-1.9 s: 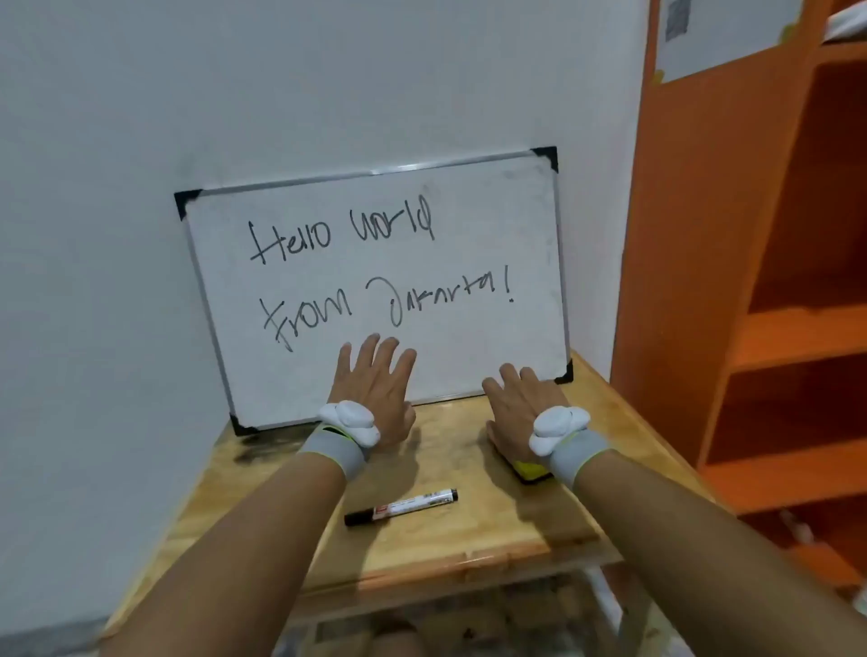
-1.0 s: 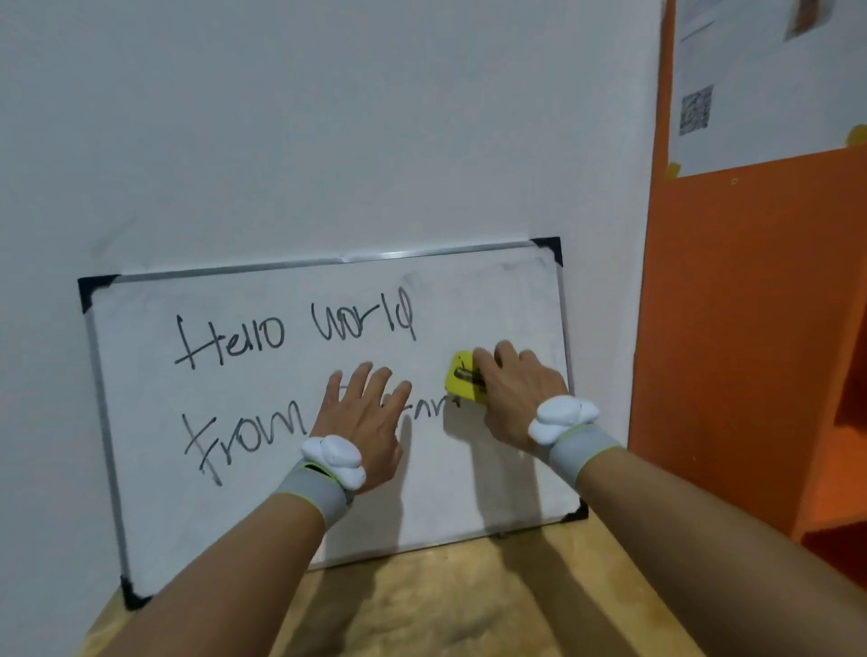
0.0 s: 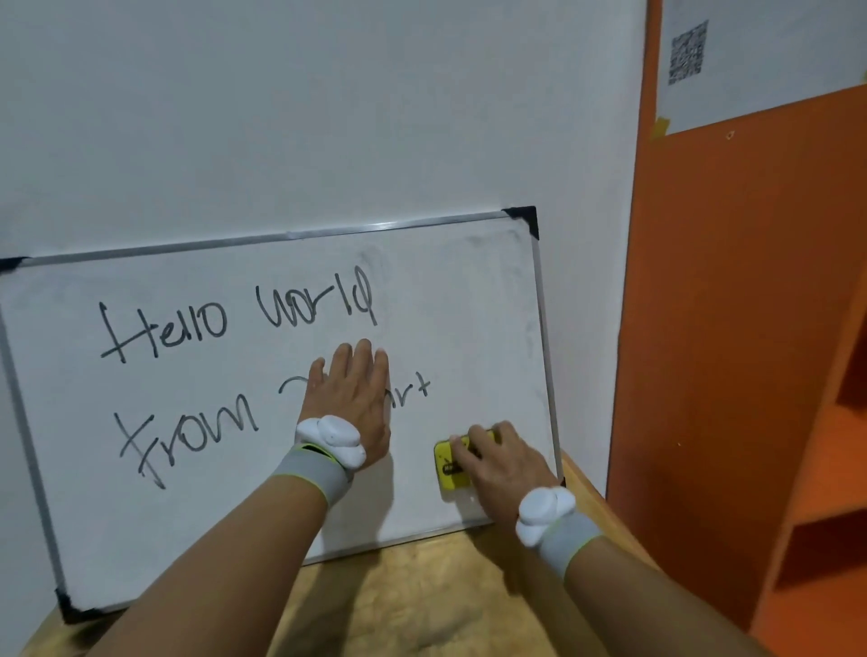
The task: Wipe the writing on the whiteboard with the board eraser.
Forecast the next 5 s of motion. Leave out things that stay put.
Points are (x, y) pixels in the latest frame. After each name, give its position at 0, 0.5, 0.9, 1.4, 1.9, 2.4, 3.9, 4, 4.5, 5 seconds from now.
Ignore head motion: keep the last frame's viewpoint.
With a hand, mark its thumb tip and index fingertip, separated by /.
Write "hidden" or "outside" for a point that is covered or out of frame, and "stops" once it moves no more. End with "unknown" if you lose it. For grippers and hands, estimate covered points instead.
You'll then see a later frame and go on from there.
yellow board eraser: (465, 462) (434, 265) (390, 271) (372, 316) (396, 434) (368, 268) (271, 274) (269, 280) (278, 444) (218, 297)
left hand: (380, 410)/(378, 347) (383, 402)/(381, 342) (353, 422)/(349, 350) (320, 427)/(312, 353) (322, 432)/(313, 353) (310, 425)/(312, 352) (240, 452)/(237, 373) (242, 455)/(239, 374) (233, 460)/(235, 372) (235, 463)/(238, 374)
right hand: (498, 495)/(469, 456) (458, 270)/(429, 228) (427, 278)/(392, 242) (409, 311)/(385, 301) (425, 432)/(399, 422) (409, 270)/(381, 249) (320, 269)/(301, 255) (319, 278)/(297, 253) (334, 447)/(313, 429) (272, 289)/(260, 266)

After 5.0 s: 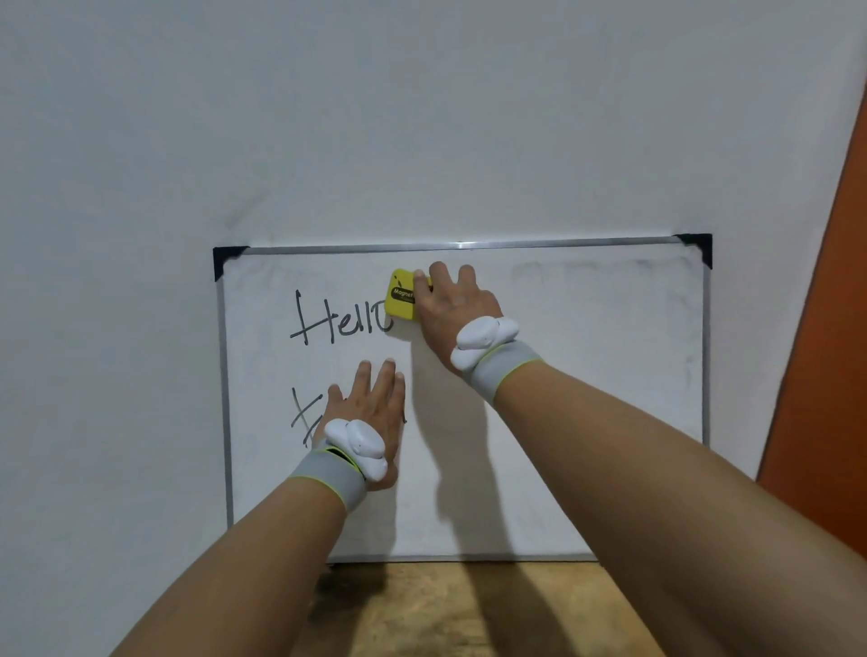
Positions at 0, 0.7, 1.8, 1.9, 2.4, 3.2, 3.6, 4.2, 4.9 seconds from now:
yellow board eraser: (412, 297) (618, 278) (370, 329) (365, 372) (352, 336) (300, 393) (273, 323) (516, 280) (634, 373)
left hand: (389, 451)/(397, 368) (390, 442)/(396, 369) (262, 513)/(258, 436) (264, 514)/(260, 436) (261, 517)/(259, 438) (250, 516)/(261, 435) (251, 514)/(262, 434) (307, 471)/(304, 467) (409, 534)/(400, 503)
right hand: (446, 294)/(433, 271) (631, 303)/(645, 269) (401, 330)/(384, 305) (393, 378)/(379, 353) (377, 342)/(355, 305) (334, 396)/(316, 371) (293, 335)/(296, 325) (500, 307)/(536, 289) (618, 395)/(660, 371)

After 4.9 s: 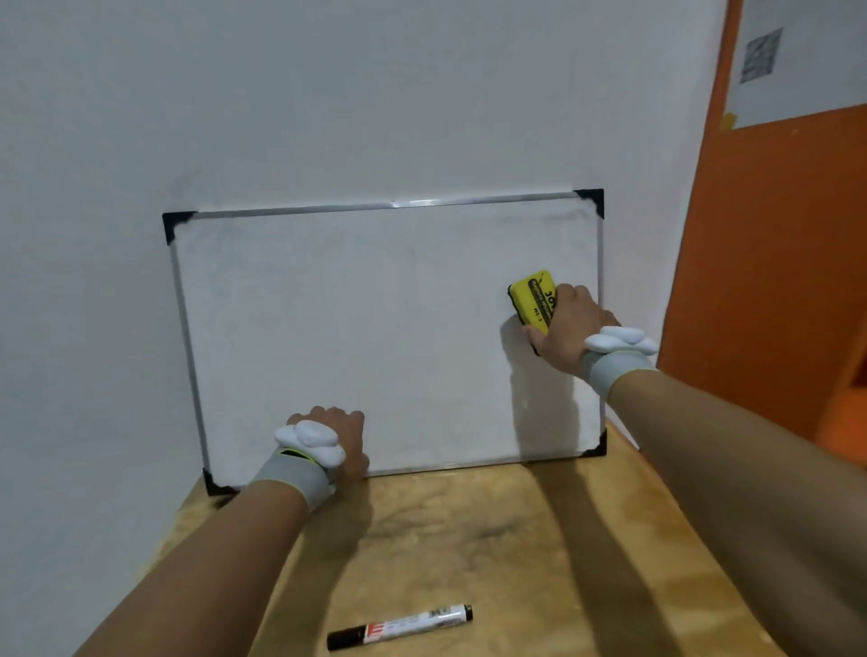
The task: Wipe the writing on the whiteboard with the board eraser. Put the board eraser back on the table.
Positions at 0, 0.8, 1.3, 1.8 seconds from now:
yellow board eraser: (539, 306) (467, 421) (264, 476) (254, 501)
white marker with black cap: (401, 627) (381, 590) (216, 550) (201, 552)
left hand: (361, 447)/(354, 426) (381, 597)/(385, 584) (208, 549)/(224, 534) (193, 545)/(205, 535)
right hand: (526, 324)/(560, 303) (472, 447)/(473, 396) (288, 481)/(282, 456) (276, 503)/(276, 491)

